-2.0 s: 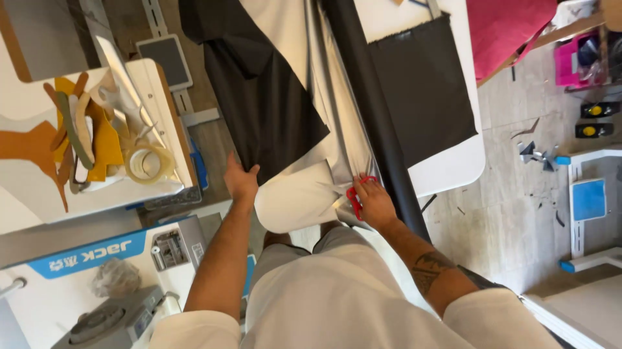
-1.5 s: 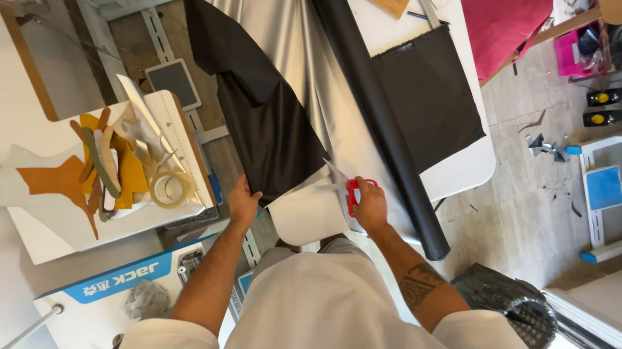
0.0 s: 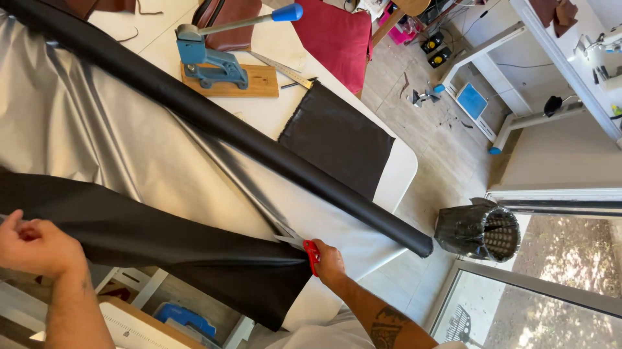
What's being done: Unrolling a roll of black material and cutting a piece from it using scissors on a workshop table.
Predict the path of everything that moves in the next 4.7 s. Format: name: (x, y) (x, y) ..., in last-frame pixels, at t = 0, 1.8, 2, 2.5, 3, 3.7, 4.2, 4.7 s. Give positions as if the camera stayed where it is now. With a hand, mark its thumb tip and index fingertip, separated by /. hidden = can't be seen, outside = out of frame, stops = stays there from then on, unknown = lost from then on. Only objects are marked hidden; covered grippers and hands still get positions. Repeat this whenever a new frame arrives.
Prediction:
red-handled scissors: (304, 247) (310, 249) (312, 251) (312, 250) (324, 240) (330, 243) (317, 245) (319, 246)
black and silver material on a roll: (155, 233) (152, 226) (158, 228) (129, 199) (159, 211) (181, 212) (181, 216) (181, 221)
left hand: (34, 232)/(19, 211) (35, 134)/(32, 133) (59, 127)/(62, 134) (84, 187)/(47, 175) (147, 238)/(121, 239) (132, 220)/(138, 220) (104, 223)/(89, 226) (257, 288)/(246, 285)
right hand: (320, 259)/(311, 245) (321, 257)/(316, 253) (320, 254)/(314, 247) (319, 254)/(315, 242) (322, 255)/(326, 237) (328, 258)/(333, 239) (320, 258)/(322, 240) (320, 264)/(322, 243)

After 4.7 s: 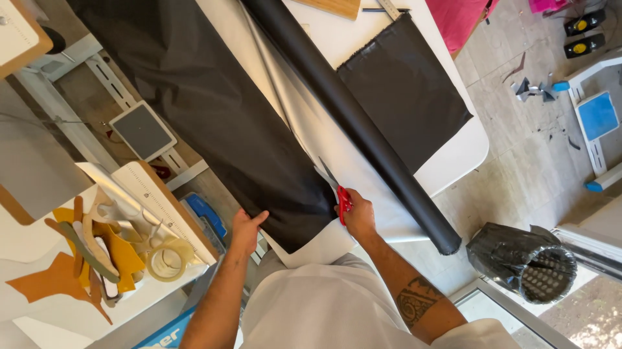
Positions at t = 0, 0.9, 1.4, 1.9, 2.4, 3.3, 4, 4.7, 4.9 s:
red-handled scissors: (339, 193) (344, 201) (342, 195) (323, 198) (344, 196) (353, 231) (340, 222) stops
black and silver material on a roll: (219, 116) (220, 142) (226, 148) (211, 134) (233, 138) (228, 138) (231, 144) (233, 150) (234, 156)
left hand: (267, 207)/(258, 200) (242, 240)/(230, 236) (248, 236)/(237, 235) (242, 236)/(233, 231) (260, 226)/(249, 220) (248, 224)/(242, 223) (210, 175)/(200, 178) (235, 202)/(207, 198) (237, 200)/(212, 197)
right hand: (333, 210)/(343, 192) (352, 207)/(352, 188) (353, 212)/(352, 188) (333, 209)/(336, 190) (348, 213)/(355, 191) (350, 249)/(352, 232) (341, 237)/(339, 228) (345, 242)/(342, 233) (343, 243)/(340, 233)

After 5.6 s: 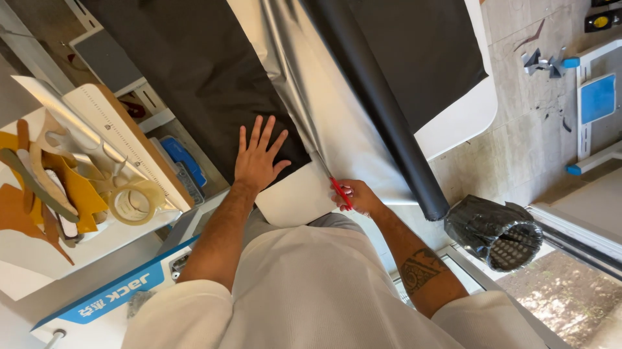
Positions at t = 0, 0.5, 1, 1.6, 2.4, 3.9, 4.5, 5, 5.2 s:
red-handled scissors: (334, 184) (337, 190) (339, 175) (345, 179) (332, 166) (298, 157) (299, 161) (298, 197) (299, 188)
black and silver material on a roll: (214, 82) (211, 84) (213, 85) (217, 86) (224, 91) (200, 72) (203, 67) (207, 86) (206, 87)
left hand: (291, 161)/(287, 129) (290, 148)/(283, 117) (287, 136)/(278, 104) (300, 139)/(295, 105) (304, 139)/(289, 102) (222, 163)/(190, 157) (238, 177)/(224, 167) (222, 180)/(211, 176) (222, 180)/(212, 178)
right hand: (332, 201)/(331, 191) (333, 204)/(337, 181) (347, 184)/(342, 158) (342, 195)/(341, 175) (332, 184)/(331, 176) (305, 174)/(305, 143) (312, 180)/(308, 149) (315, 207)/(302, 184) (317, 200)/(303, 176)

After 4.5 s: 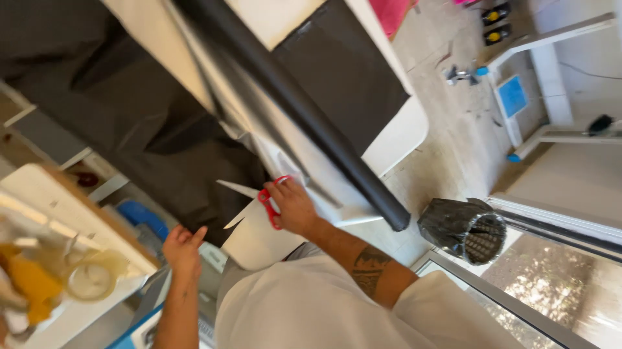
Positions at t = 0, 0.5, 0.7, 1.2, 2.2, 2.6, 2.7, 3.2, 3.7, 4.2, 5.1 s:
red-handled scissors: (260, 198) (266, 233) (265, 224) (254, 208) (276, 199) (286, 214) (288, 212) (305, 219) (287, 202) (289, 200) (283, 193)
black and silver material on a roll: (151, 126) (158, 143) (157, 144) (155, 147) (167, 134) (171, 137) (170, 137) (174, 145) (180, 155) (183, 157) (186, 161)
left hand: (204, 225)/(189, 218) (187, 231)/(175, 230) (188, 231)/(177, 232) (195, 229)/(182, 229) (236, 175)/(233, 145) (234, 175)/(232, 146) (234, 176)/(232, 146) stops
right hand: (276, 214)/(267, 184) (285, 239)/(267, 219) (286, 232)/(267, 211) (275, 211)/(256, 194) (287, 212)/(280, 188) (299, 223)/(286, 201) (300, 224)/(290, 199) (310, 236)/(308, 225) (286, 218)/(293, 215) (287, 215)/(297, 215) (286, 208)/(292, 206)

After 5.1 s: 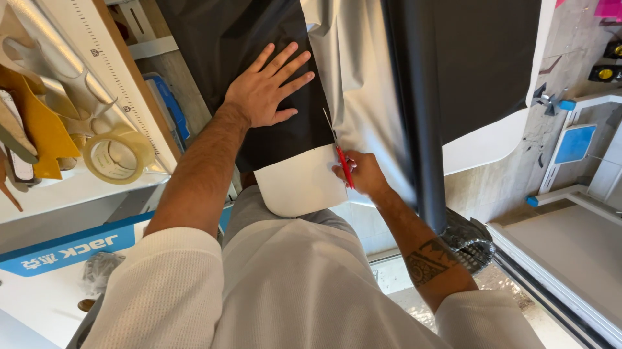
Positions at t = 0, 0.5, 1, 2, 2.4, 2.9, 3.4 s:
red-handled scissors: (339, 151) (340, 149) (334, 132) (327, 110) (329, 107) (324, 97) (322, 91)
black and silver material on a roll: (258, 68) (259, 69) (252, 68) (252, 62) (253, 64) (252, 62) (250, 58)
left hand: (297, 112)/(315, 72) (297, 112)/(312, 68) (296, 111)/(306, 59) (296, 113)/(301, 54) stops
right hand: (336, 169)/(342, 169) (338, 166)/(345, 173) (331, 151)/(334, 154) (322, 130)/(333, 136) (323, 124)/(335, 133) (320, 119)/(327, 124) (317, 111)/(328, 119)

